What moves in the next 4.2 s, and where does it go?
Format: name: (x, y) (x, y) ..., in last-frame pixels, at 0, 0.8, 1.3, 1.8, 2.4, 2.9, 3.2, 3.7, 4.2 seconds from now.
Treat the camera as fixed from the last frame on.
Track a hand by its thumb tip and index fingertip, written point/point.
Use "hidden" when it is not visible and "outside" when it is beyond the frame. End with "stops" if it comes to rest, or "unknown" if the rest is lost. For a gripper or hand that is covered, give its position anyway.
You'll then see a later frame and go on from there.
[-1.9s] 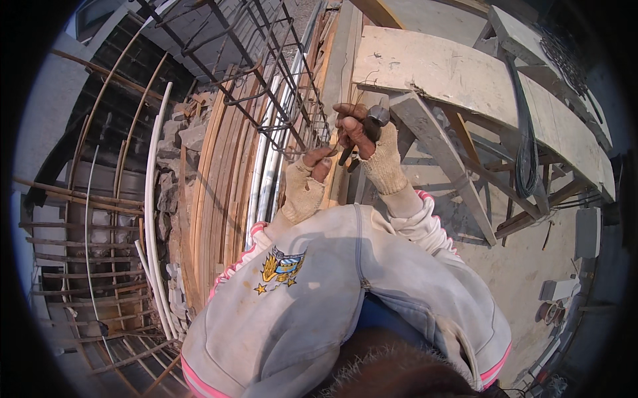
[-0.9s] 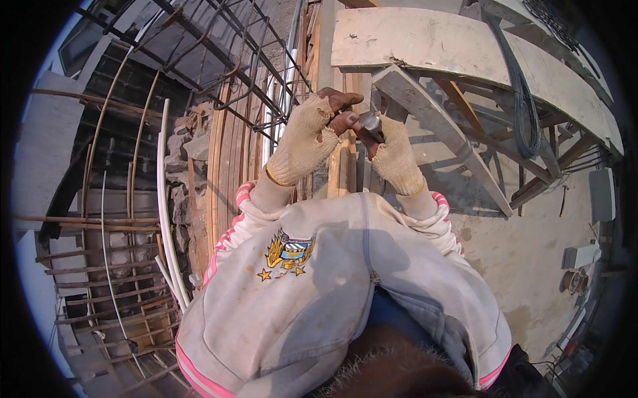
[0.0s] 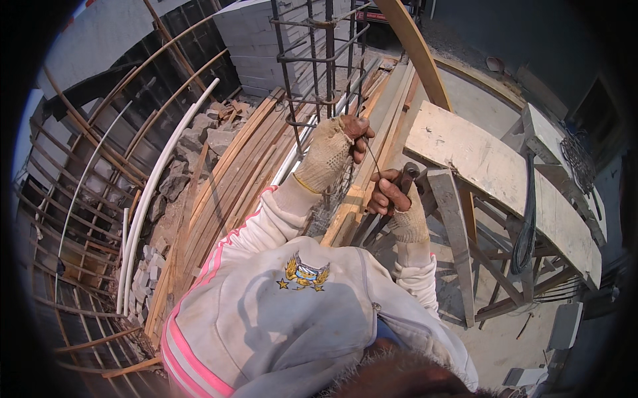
dark steel pincers: (401, 189) (381, 138) (389, 102) (371, 67) (358, 82) (357, 83) (363, 88) (352, 76) (358, 81)
thin piece of tie wire: (372, 154) (354, 104) (355, 78) (343, 65) (327, 66) (336, 65) (343, 68) (337, 65) (331, 62)
left hand: (366, 123)/(370, 138) (338, 83)/(350, 81) (324, 73)/(326, 75) (322, 53)/(329, 52) (314, 69)/(314, 68) (330, 65)/(331, 54) (336, 71)/(334, 65) (333, 72)/(335, 66) (323, 49)/(328, 45)
right hand: (383, 177)/(374, 179) (366, 122)/(363, 125) (374, 99)/(374, 99) (356, 70)/(359, 69) (339, 68)/(342, 67) (335, 71)/(340, 67) (344, 73)/(348, 73) (343, 77)/(342, 70) (343, 56)/(347, 68)

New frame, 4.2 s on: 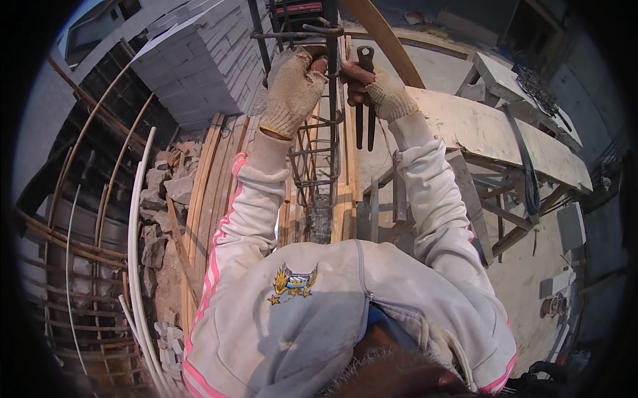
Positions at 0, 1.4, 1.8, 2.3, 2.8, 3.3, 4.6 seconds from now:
dark steel pincers: (366, 90) (366, 93) (366, 97) (359, 69) (363, 67) (384, 90) (376, 69)
thin piece of tie wire: (334, 75) (336, 73) (333, 73) (327, 64) (342, 65) (350, 70) (350, 67)
left hand: (329, 62)/(327, 55) (321, 73)/(318, 64) (318, 74)/(316, 65) (335, 72)/(330, 57) (341, 67)/(330, 61) (349, 67)/(340, 63) (339, 67)/(331, 64)
right hand: (343, 64)/(348, 77) (342, 76)/(343, 79) (343, 75)/(348, 79) (321, 70)/(351, 70) (348, 68)/(360, 63) (358, 73)/(366, 79) (358, 72)/(364, 73)

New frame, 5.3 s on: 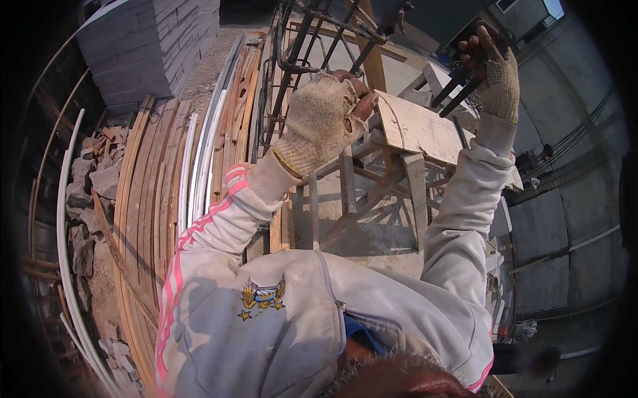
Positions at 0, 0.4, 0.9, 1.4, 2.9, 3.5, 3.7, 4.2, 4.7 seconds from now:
dark steel pincers: (467, 72) (415, 105) (411, 82) (404, 79) (396, 113) (377, 131) (361, 130) (395, 131) (383, 126)
thin piece of tie wire: (387, 104) (384, 97) (384, 93) (380, 92) hidden hidden hidden hidden hidden
left hand: (370, 102)/(360, 92) (366, 85)/(373, 89) (371, 83)/(378, 90) (373, 83)/(380, 96) (382, 71)/(389, 89) (377, 100)/(383, 100) (362, 96)/(370, 106) (382, 84)/(390, 98) (371, 83)/(379, 91)
right hand: (475, 34)/(467, 37) (406, 107)/(406, 110) (424, 92)/(417, 83) (429, 87)/(419, 77) (403, 146)/(417, 119) (367, 148)/(373, 154) (345, 151)/(353, 156) (391, 167)/(406, 143) (389, 171)/(400, 143)

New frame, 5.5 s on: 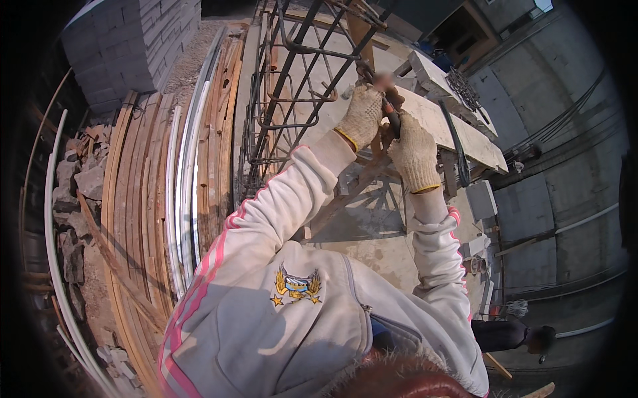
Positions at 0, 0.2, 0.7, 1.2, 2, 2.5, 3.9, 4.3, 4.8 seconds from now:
dark steel pincers: (387, 103) (390, 105) (394, 67) (379, 114) (383, 104) (394, 107) (364, 108) (357, 126) (347, 160)
left hand: (385, 76)/(389, 89) (386, 75)/(393, 84) (397, 58)/(404, 69) (378, 77)/(383, 93) (382, 75)/(383, 92) (383, 66)/(387, 80) (366, 73)/(364, 74) (358, 99)/(349, 98) (349, 148)/(344, 137)
right hand: (394, 136)/(400, 120) (401, 137)/(407, 121) (415, 107)/(413, 87) (374, 142)/(375, 136) (378, 136)/(380, 128) (395, 137)/(408, 118) (357, 130)/(363, 115) (359, 155)/(348, 153) (356, 169)/(333, 166)

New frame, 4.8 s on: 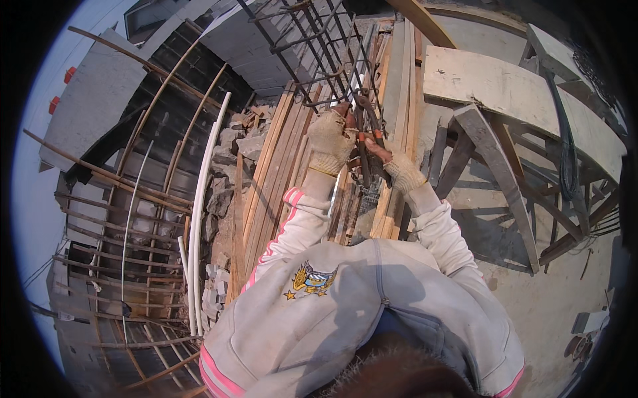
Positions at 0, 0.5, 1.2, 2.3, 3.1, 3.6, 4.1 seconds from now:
dark steel pincers: (368, 129) (382, 130) (301, 105) (342, 103) (418, 162) (412, 125) (453, 169)
thin piece of tie wire: hidden hidden (288, 60) (321, 86) (380, 129) (346, 80) (285, 109)
left hand: (350, 114)/(347, 105) (225, 98)/(230, 92) (283, 62)/(285, 68) (323, 84)/(342, 96) (333, 77)/(352, 90) (256, 35)/(283, 38) (268, 100)/(284, 107)
right hand: (369, 137)/(360, 136) (372, 138)/(369, 138) (292, 110)/(294, 114) (339, 116)/(337, 108) (403, 163)/(400, 162) (406, 124)/(393, 126) (440, 152)/(440, 152)

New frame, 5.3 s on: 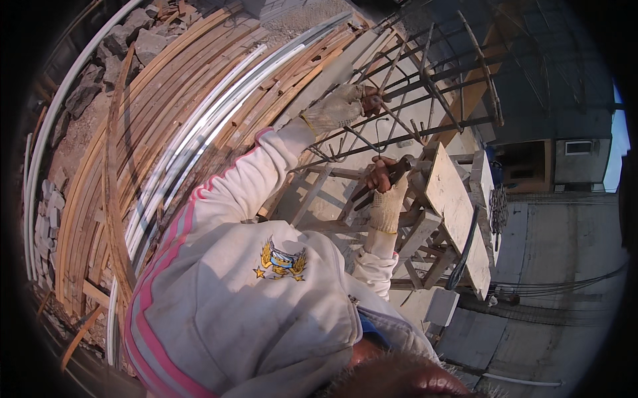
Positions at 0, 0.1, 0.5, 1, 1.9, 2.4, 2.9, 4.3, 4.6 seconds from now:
dark steel pincers: (384, 179) (388, 177) (401, 164) (383, 133) (383, 137) (386, 119) (379, 112) (373, 119) (367, 129)
thin piece of tie wire: (382, 129) (384, 130) (391, 131) (378, 103) (372, 105) (376, 101) (373, 92) stops
left hand: (374, 104)/(382, 99) (373, 109)/(385, 102) (383, 103)/(384, 100) (375, 86)/(375, 83) (366, 78)/(360, 76) (363, 104)/(375, 97) (364, 85)/(365, 86) (367, 70)/(376, 70) (364, 78)/(363, 73)
right hand: (381, 161)/(375, 160) (383, 160)/(378, 159) (391, 150)/(389, 150) (381, 138)/(385, 137) (376, 118)/(372, 117) (378, 109)/(371, 104) (376, 104)/(372, 103) (373, 103)/(369, 99) (370, 107)/(363, 106)

